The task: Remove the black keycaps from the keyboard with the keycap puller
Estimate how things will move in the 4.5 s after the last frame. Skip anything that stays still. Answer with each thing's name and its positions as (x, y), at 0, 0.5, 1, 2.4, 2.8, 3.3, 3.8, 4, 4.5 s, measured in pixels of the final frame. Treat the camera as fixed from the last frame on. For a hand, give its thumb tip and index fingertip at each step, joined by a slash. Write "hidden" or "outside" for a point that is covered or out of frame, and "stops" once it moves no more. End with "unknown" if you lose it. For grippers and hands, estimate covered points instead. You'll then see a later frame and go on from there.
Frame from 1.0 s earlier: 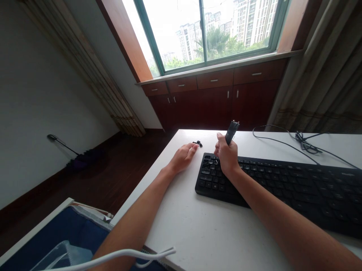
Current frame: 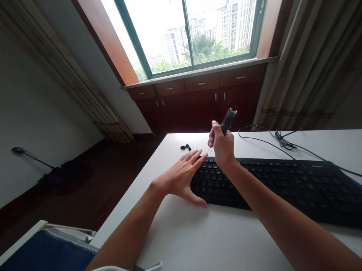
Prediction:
black keycap puller: (225, 126) (218, 130) (209, 141) (199, 149) (200, 149) (201, 149) (218, 139) (218, 140) (204, 144)
left hand: (204, 208)/(211, 154) (202, 198)/(211, 150) (184, 145)/(198, 144) (186, 151)/(200, 147) (202, 157)/(199, 149) (204, 158)/(200, 148) (198, 177)/(200, 164) (198, 174)/(199, 169) (186, 148)/(198, 152)
right hand: (213, 122)/(213, 134) (206, 126)/(210, 133) (198, 134)/(203, 148) (188, 145)/(193, 158) (188, 147)/(193, 158) (188, 150)/(195, 158) (206, 135)/(212, 148) (206, 136)/(212, 148) (192, 142)/(196, 153)

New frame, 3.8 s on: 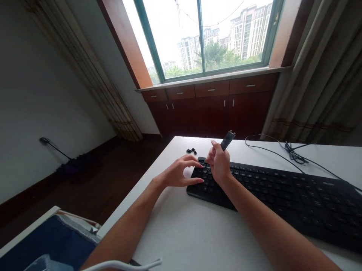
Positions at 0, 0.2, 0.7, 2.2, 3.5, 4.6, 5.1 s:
black keycap puller: (223, 145) (223, 146) (209, 150) (207, 153) (225, 142) (217, 144) (212, 150)
left hand: (201, 182)/(204, 169) (201, 179)/(203, 174) (192, 151)/(202, 156) (194, 156)/(206, 155) (185, 152)/(182, 148) (198, 187)/(194, 172) (202, 202)/(203, 173)
right hand: (212, 141)/(217, 154) (212, 142)/(217, 154) (198, 147)/(200, 157) (200, 146)/(200, 159) (215, 135)/(214, 147) (210, 137)/(208, 142) (202, 144)/(209, 158)

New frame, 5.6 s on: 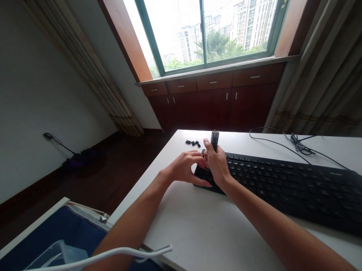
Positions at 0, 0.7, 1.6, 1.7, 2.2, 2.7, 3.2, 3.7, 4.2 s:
black keycap puller: (214, 146) (204, 150) (202, 155) (203, 154) (214, 147) (234, 134) (234, 135) (215, 139) (208, 148)
black keycap: hidden hidden hidden hidden hidden (206, 171) (188, 146) stops
left hand: (209, 187)/(205, 172) (197, 148)/(208, 148) (208, 163)/(207, 153) (208, 163)/(207, 153) (211, 172)/(209, 155) (206, 173)/(207, 168) (193, 147)/(192, 144) (192, 148)/(197, 151) (197, 168)/(189, 175)
right hand: (204, 141)/(210, 155) (197, 149)/(197, 150) (194, 154)/(201, 164) (195, 155)/(202, 164) (204, 143)/(208, 157) (222, 131)/(227, 144) (223, 133)/(227, 144) (205, 138)/(208, 150) (199, 144)/(200, 149)

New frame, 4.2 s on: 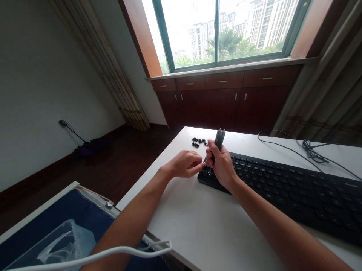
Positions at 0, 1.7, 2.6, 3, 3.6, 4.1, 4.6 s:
black keycap puller: (217, 145) (204, 153) (228, 144) (246, 139) (231, 142) (225, 146) (230, 150)
black keycap: hidden hidden hidden (206, 168) (196, 147) stops
left hand: (204, 165)/(195, 171) (194, 152)/(208, 152) (203, 155)/(208, 156) (207, 170)/(205, 171) (200, 147)/(199, 146) (208, 169)/(205, 165) (210, 181)/(212, 175)
right hand: (209, 141)/(209, 146) (195, 152)/(200, 164) (216, 140)/(219, 154) (234, 134)/(239, 146) (221, 139)/(225, 151) (215, 139)/(215, 147) (219, 144)/(224, 141)

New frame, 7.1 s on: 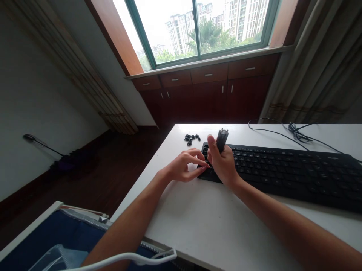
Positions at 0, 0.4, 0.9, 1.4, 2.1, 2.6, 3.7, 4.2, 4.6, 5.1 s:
black keycap puller: (220, 145) (218, 143) (214, 143) (199, 147) (220, 137) (219, 138) (214, 151) (222, 145) (248, 133) (246, 132)
black keycap: hidden hidden hidden hidden hidden hidden hidden hidden (209, 169) (184, 144)
left hand: (206, 170)/(212, 169) (200, 154)/(207, 163) (194, 142)/(204, 143) (216, 154)/(212, 148) (210, 152)/(212, 143) (196, 141)/(208, 141) (224, 161)/(218, 151) (223, 166)/(214, 146) (209, 173)/(211, 166) (189, 143)/(188, 141)
right hand: (209, 139)/(213, 156) (205, 140)/(210, 150) (202, 143)/(204, 155) (192, 150)/(199, 158) (210, 134)/(215, 151) (207, 141)/(212, 149) (203, 151)/(211, 161) (210, 142)/(215, 156) (234, 131)/(239, 144) (231, 130)/(238, 142)

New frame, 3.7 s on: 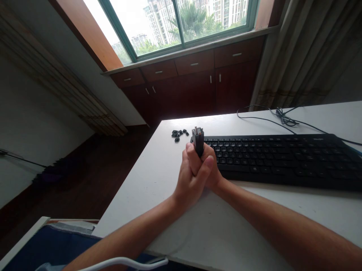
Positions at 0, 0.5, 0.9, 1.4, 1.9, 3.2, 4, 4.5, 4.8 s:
black keycap puller: (199, 146) (206, 139) (233, 123) (230, 121) (219, 118) (195, 105) (204, 114) (203, 116) (202, 117)
black keycap: hidden hidden (198, 164) (171, 141) stops
left hand: (208, 156)/(203, 146) (209, 162)/(199, 141) (197, 170)/(198, 162) (175, 140)/(174, 138) (176, 132)/(176, 132) (187, 135)/(193, 134) (189, 134)/(193, 136) (189, 135)/(194, 138) (187, 136)/(193, 141)
right hand: (186, 147)/(196, 158) (193, 137)/(200, 151) (218, 122)/(225, 136) (215, 121)/(223, 134) (210, 121)/(215, 129) (183, 102)/(189, 107) (197, 108)/(200, 121) unknown

